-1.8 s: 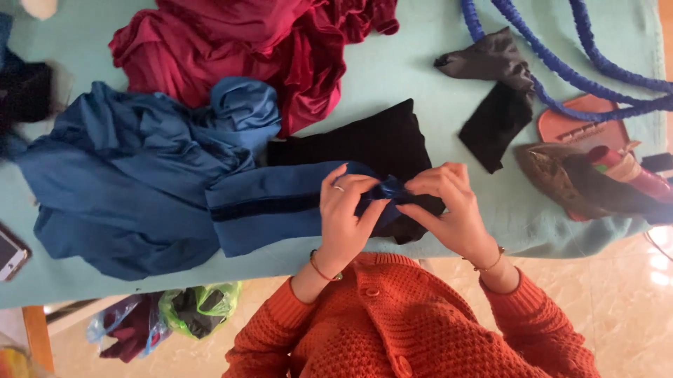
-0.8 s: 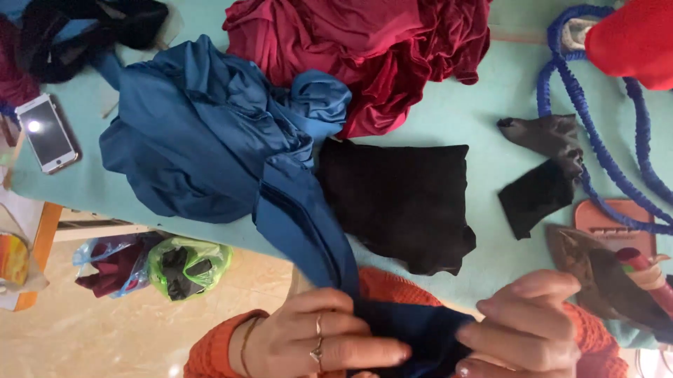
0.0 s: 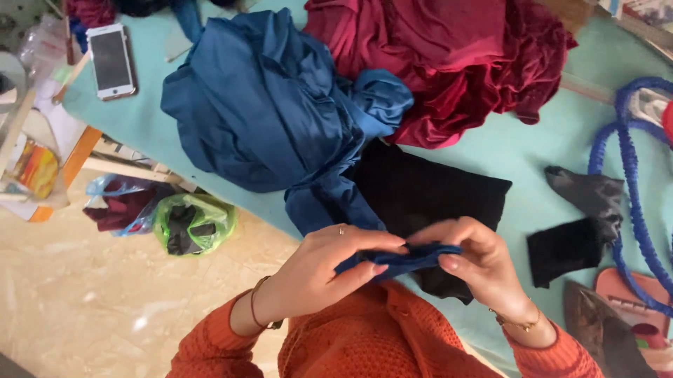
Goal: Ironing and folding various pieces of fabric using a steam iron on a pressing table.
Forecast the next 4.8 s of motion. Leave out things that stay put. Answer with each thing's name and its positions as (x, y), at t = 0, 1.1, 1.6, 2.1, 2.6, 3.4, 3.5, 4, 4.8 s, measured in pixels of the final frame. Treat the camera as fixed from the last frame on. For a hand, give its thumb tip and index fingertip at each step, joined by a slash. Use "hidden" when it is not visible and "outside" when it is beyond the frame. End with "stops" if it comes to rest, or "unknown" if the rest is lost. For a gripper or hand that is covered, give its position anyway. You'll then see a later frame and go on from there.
blue satin garment: (276, 116) (264, 94) (296, 106) (297, 106) (282, 106) (286, 104) (288, 105) (291, 104) (298, 103)
left hand: (380, 264)/(399, 239) (494, 48)/(508, 31) (445, 240)/(447, 228) (455, 225)/(448, 221) (436, 153)/(425, 157) (462, 184)/(441, 184) (467, 186)/(442, 182) (447, 190)/(442, 171) (453, 253)/(477, 219)
right hand: (441, 261)/(442, 256) (567, 79)/(573, 97) (490, 227)/(493, 216) (477, 222)/(475, 207) (448, 180)/(449, 176) (491, 172)/(489, 176) (493, 172)/(490, 176) (497, 181)/(499, 180) (505, 242)/(524, 219)

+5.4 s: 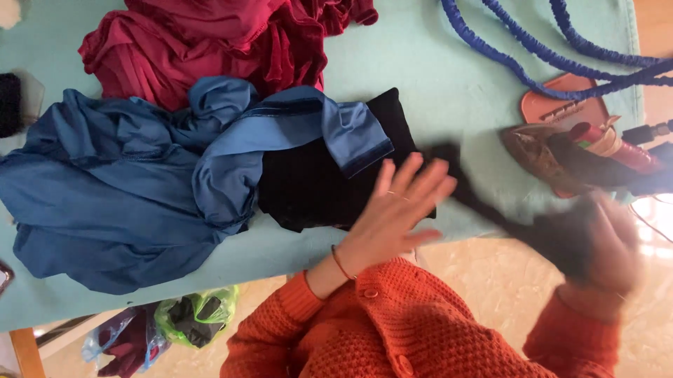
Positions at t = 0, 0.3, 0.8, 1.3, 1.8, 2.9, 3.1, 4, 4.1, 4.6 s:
dark grey-black pressing cloth strip: (536, 231) (549, 300) (416, 188) (386, 172) (363, 177) (321, 195) stops
steam iron with red handle: (576, 160) (576, 160) (576, 160) (576, 160) (576, 160) (527, 182) (464, 189) (401, 186) (402, 185) (412, 190)
left hand: (432, 223)/(441, 174) (479, 332)/(471, 321) (346, 236)/(332, 240) (319, 199)/(320, 211) (311, 173)/(304, 164) (312, 184)/(299, 160) (310, 185)/(299, 161) (306, 189)/(295, 164) stops
right hand: (579, 184)/(559, 184) (607, 271)/(572, 254) (505, 129)/(512, 116) (453, 122)/(444, 130) (435, 120)/(432, 105) (527, 173)/(540, 135) (475, 169)/(490, 148) (390, 184)/(418, 162) (390, 184)/(419, 162) (399, 182)/(428, 169)

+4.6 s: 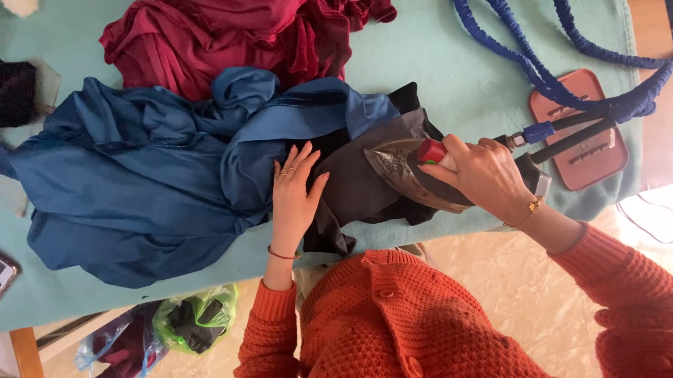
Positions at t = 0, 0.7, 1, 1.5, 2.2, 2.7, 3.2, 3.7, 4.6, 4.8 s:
dark grey-black pressing cloth strip: (357, 181) (357, 181) (357, 181) (357, 181) (406, 198) (542, 47) (456, 50) stops
steam iron with red handle: (442, 173) (434, 174) (442, 174) (553, 143) (575, 134) stops
left hand: (328, 174)/(320, 153) (317, 172)/(316, 155) (316, 171)/(318, 156) (324, 174)/(318, 156) (457, 226)/(449, 223) (391, 161)/(385, 151) (381, 140)/(379, 155) (391, 139)/(394, 136) (399, 176)/(400, 135) (399, 174)/(401, 173)
right hand: (425, 168)/(455, 154) (421, 172)/(445, 148) (435, 173)/(453, 144) (556, 112)/(550, 104) (462, 235)/(425, 189) (609, 12)/(603, 1) (408, 151)/(403, 136) (406, 141)/(409, 142) (416, 207)/(416, 198) (420, 202)/(424, 196)

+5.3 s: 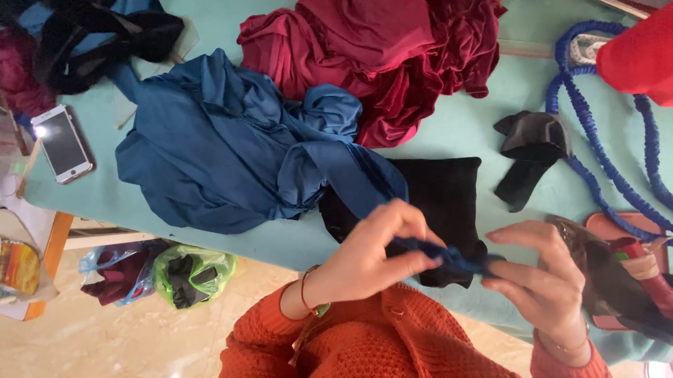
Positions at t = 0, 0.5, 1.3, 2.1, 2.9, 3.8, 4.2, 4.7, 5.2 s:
blue satin garment: (237, 147) (242, 146) (228, 133) (242, 142) (243, 145) (238, 139) stops
dark grey-black pressing cloth strip: (531, 147) (531, 147) (531, 147) (531, 147) (531, 147) (509, 331) (524, 240) (433, 207) (412, 186)
left hand: (430, 261)/(417, 249) (426, 202)/(427, 186) (492, 60)/(459, 71) (425, 243)/(437, 208) (447, 237)/(457, 200) (489, 314)/(491, 311) (460, 204)/(455, 193) (387, 164)/(393, 164) (434, 232)/(447, 197)
right hand: (488, 278)/(487, 267) (473, 214)/(472, 207) unknown

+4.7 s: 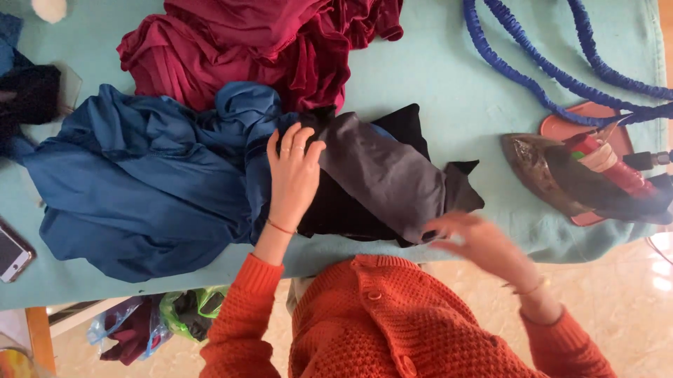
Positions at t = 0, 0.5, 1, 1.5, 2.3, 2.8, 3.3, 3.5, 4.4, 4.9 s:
blue satin garment: (158, 181) (158, 181) (158, 181) (158, 181) (158, 181) (158, 181) (158, 181) (158, 181) (158, 181) (174, 184)
dark grey-black pressing cloth strip: (384, 176) (356, 162) (356, 162) (356, 162) (356, 162) (356, 162) (383, 177) (383, 177) (520, 82) (480, 103)
steam iron with red handle: (578, 178) (569, 181) (443, 205) (421, 195) (432, 200) (446, 208) (564, 192) (581, 186) (577, 178) (577, 178)
left hand: (321, 151)/(325, 150) (391, 202)/(391, 164) (352, 162)/(343, 133) (335, 148)/(322, 123) (320, 145)/(305, 141) (321, 144)/(307, 141) (315, 143)/(311, 147) (317, 145)/(314, 147) (371, 187)/(385, 170) (343, 148)/(346, 131)
right hand: (436, 242)/(433, 225) (559, 166)/(590, 137) (456, 200)/(454, 185) (408, 190)/(438, 173) (417, 194)/(445, 177) (436, 197)/(460, 185) (578, 167)/(571, 161) (623, 149)/(602, 155) (543, 87)/(563, 42) (380, 153)/(379, 143)

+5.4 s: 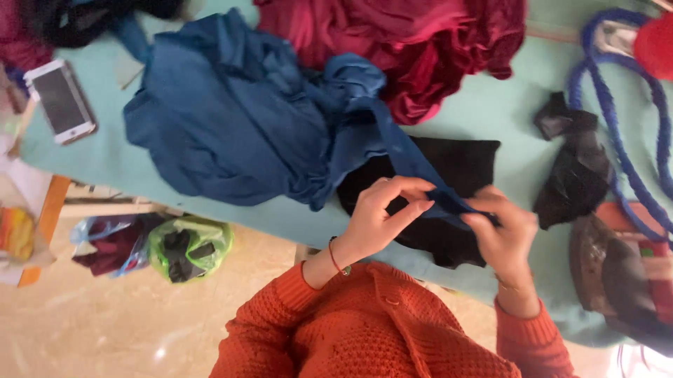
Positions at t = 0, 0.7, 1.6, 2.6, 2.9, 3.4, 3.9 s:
blue satin garment: (252, 121) (260, 124) (261, 114) (285, 124) (278, 111) (356, 98) (337, 94)
left hand: (428, 202)/(428, 182) (340, 204)/(347, 209) (337, 163)/(340, 149) (224, 116)/(172, 106) (307, 119)/(285, 116) (327, 142)/(307, 101) (253, 102)/(248, 97)
right hand: (458, 215)/(463, 204) (353, 219)/(366, 216) (395, 167)/(396, 151) (381, 118)/(383, 84) (317, 176)/(319, 105) (462, 106)/(474, 74) (443, 122)/(475, 75)

